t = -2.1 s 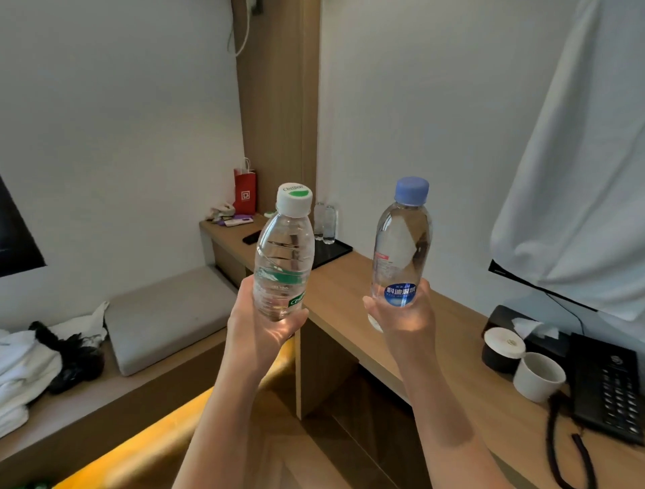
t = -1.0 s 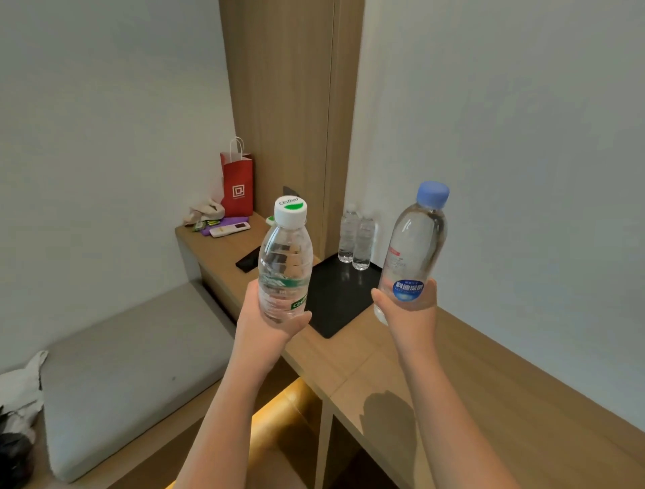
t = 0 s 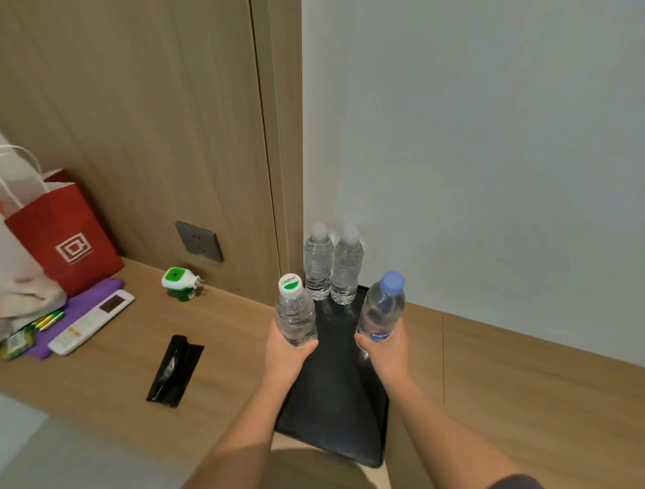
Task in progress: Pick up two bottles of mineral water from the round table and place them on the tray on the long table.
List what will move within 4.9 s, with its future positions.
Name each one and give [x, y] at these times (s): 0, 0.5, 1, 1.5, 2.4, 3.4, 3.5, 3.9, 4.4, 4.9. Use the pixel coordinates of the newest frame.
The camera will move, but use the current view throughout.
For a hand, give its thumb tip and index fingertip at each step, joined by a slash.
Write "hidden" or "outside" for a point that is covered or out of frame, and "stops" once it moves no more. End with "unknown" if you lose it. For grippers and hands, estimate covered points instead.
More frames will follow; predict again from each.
left hand: [316, 346]/[295, 316] [316, 336]/[298, 309] [314, 343]/[295, 317] [334, 396]/[285, 342] outside unknown
right hand: [356, 337]/[376, 317] [357, 325]/[378, 308] [357, 336]/[382, 307] [383, 412]/[412, 348] outside unknown

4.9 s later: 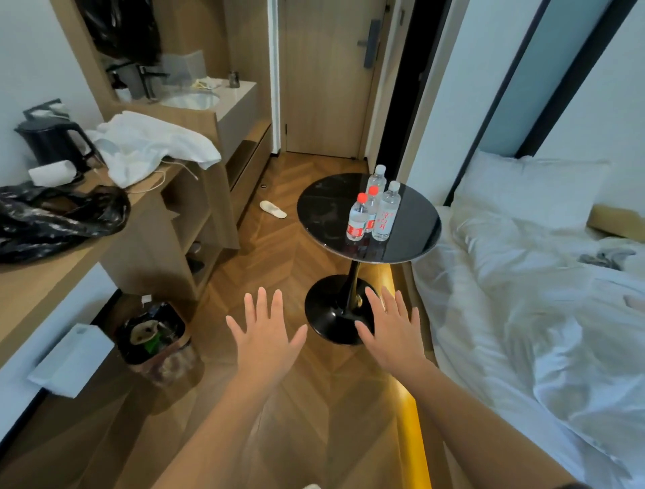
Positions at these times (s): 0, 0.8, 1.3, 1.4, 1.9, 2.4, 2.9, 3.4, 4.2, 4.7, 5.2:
white-capped bottle with red lettering: [386, 212] [386, 212] [387, 215] [393, 214] [397, 213] [396, 212] [381, 219] [384, 216] [378, 232] [366, 222] [286, 237]
white-capped bottle with red lettering: [376, 184] [376, 184] [376, 184] [376, 184] [379, 187] [356, 181] [355, 216] [354, 219] [345, 234] [315, 228] [198, 291]
left hand: [306, 320]/[276, 287] [364, 202]/[347, 181] [372, 175]/[361, 156] [375, 173]/[366, 155] [382, 174]/[377, 168] [357, 168]/[351, 162] [360, 201]/[348, 196] [361, 219]/[340, 212] [358, 245]/[342, 236] [337, 239]/[324, 233] [249, 294]/[210, 299]
right hand: [356, 317]/[368, 287] [394, 200]/[401, 183] [397, 198]/[396, 192] [396, 195]/[399, 190] [396, 193]/[400, 191] [396, 191]/[398, 190] [377, 200]/[376, 195] [382, 214]/[388, 201] [368, 244]/[374, 233] [356, 239]/[362, 224] [288, 274]/[293, 250]

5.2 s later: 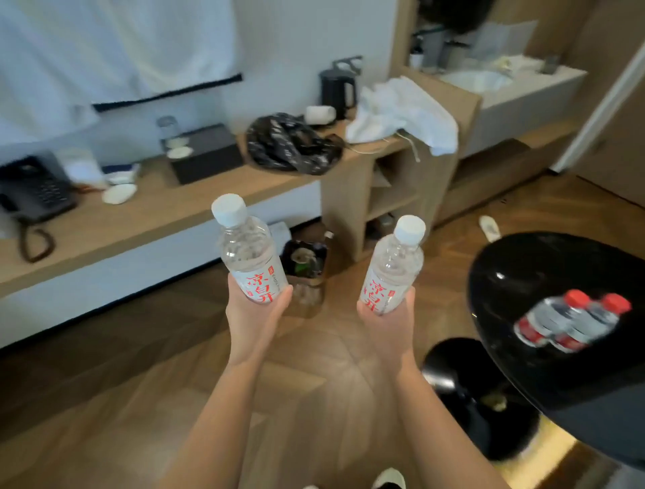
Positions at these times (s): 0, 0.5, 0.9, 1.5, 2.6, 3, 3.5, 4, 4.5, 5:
white-capped bottle with red lettering: [391, 269] [149, 211] outside outside outside outside outside outside outside outside
white-capped bottle with red lettering: [250, 254] outside outside hidden hidden hidden hidden outside outside outside
left hand: [290, 290]/[257, 267] [40, 315]/outside outside unknown
right hand: [360, 305]/[385, 286] [143, 271]/[157, 232] outside outside outside outside outside outside outside outside

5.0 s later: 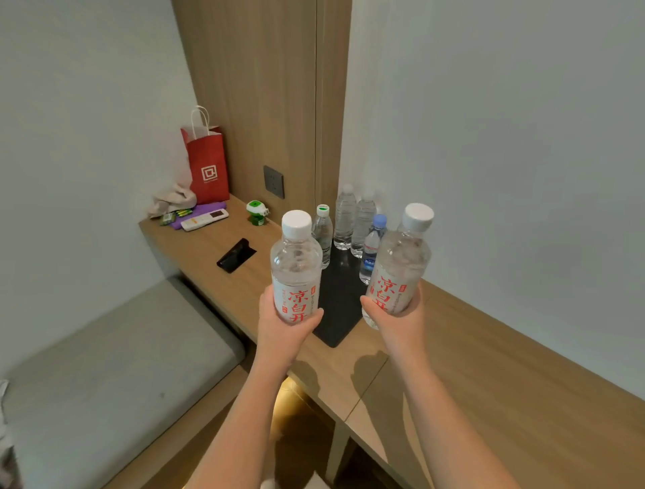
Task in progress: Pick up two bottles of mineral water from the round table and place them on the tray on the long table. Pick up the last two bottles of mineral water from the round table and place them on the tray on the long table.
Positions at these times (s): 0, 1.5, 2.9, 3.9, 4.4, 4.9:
white-capped bottle with red lettering: [398, 267] [352, 241] [356, 271] hidden hidden hidden
white-capped bottle with red lettering: [296, 271] [326, 233] [330, 255] hidden hidden hidden
left hand: [324, 308]/[291, 277] [335, 282]/[326, 268] [383, 462]/[396, 400] unknown
right hand: [358, 298]/[395, 273] [345, 288]/[369, 279] outside unknown

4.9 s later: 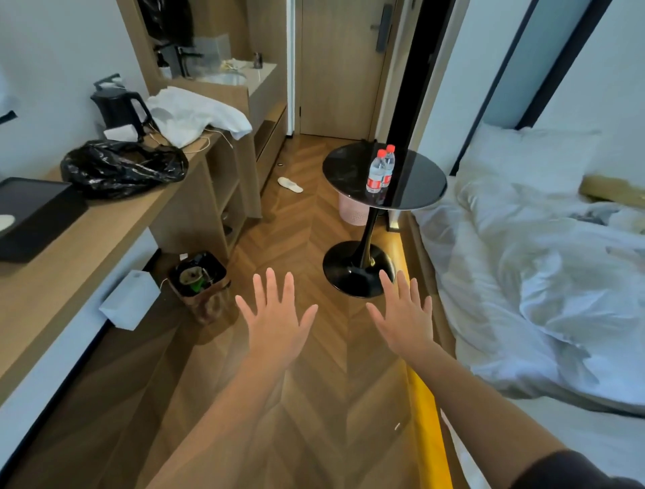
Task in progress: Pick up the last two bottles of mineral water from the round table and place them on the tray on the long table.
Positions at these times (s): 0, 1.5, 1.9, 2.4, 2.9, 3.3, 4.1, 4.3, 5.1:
small red-capped water bottle: [376, 172] [376, 172] [376, 172] [375, 173] [369, 178] [364, 189] [358, 184] [345, 170] [238, 220]
small red-capped water bottle: [387, 166] [387, 166] [386, 166] [389, 170] [391, 178] [390, 186] [383, 175] [368, 167] [254, 175]
left hand: [313, 303]/[287, 272] [375, 155]/[362, 143] [384, 155]/[376, 140] [380, 160]/[377, 154] [371, 169]/[377, 160] [377, 191]/[357, 176] [371, 184]/[362, 174] [363, 171]/[351, 158] [284, 210]/[267, 201]
right hand: [369, 301]/[384, 271] [398, 165]/[402, 148] [390, 155]/[384, 146] [390, 157]/[394, 155] [388, 165]/[393, 164] [388, 185]/[390, 175] [378, 179]/[379, 172] [367, 173]/[366, 167] [278, 194]/[259, 172]

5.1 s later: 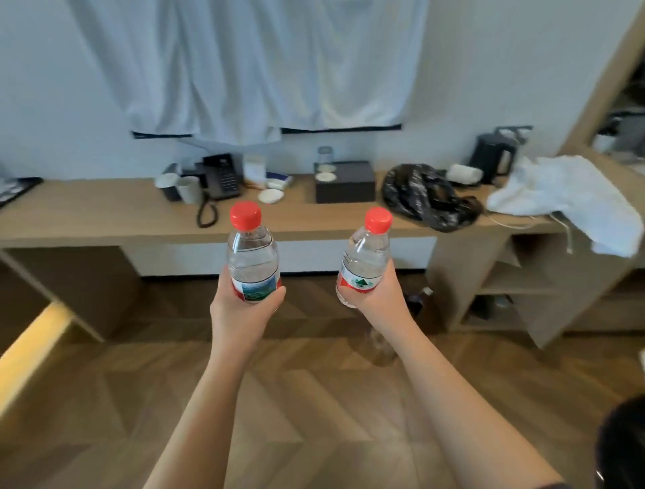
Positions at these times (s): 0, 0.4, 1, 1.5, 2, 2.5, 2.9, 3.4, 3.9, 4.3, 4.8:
small red-capped water bottle: [252, 257] [113, 251] [11, 301] outside outside outside outside outside outside outside outside
small red-capped water bottle: [365, 259] [244, 214] [167, 223] [118, 234] [83, 225] [35, 169] [13, 164] outside outside outside outside
left hand: [284, 293]/[257, 265] [173, 273]/[112, 256] [99, 306]/[1, 309] [31, 325]/outside outside outside outside outside outside outside outside
right hand: [337, 290]/[357, 258] [223, 257]/[235, 217] [155, 273]/[157, 222] [101, 284]/[109, 229] [63, 270]/[71, 221] [23, 200]/[29, 164] outside/[7, 162] outside outside outside outside

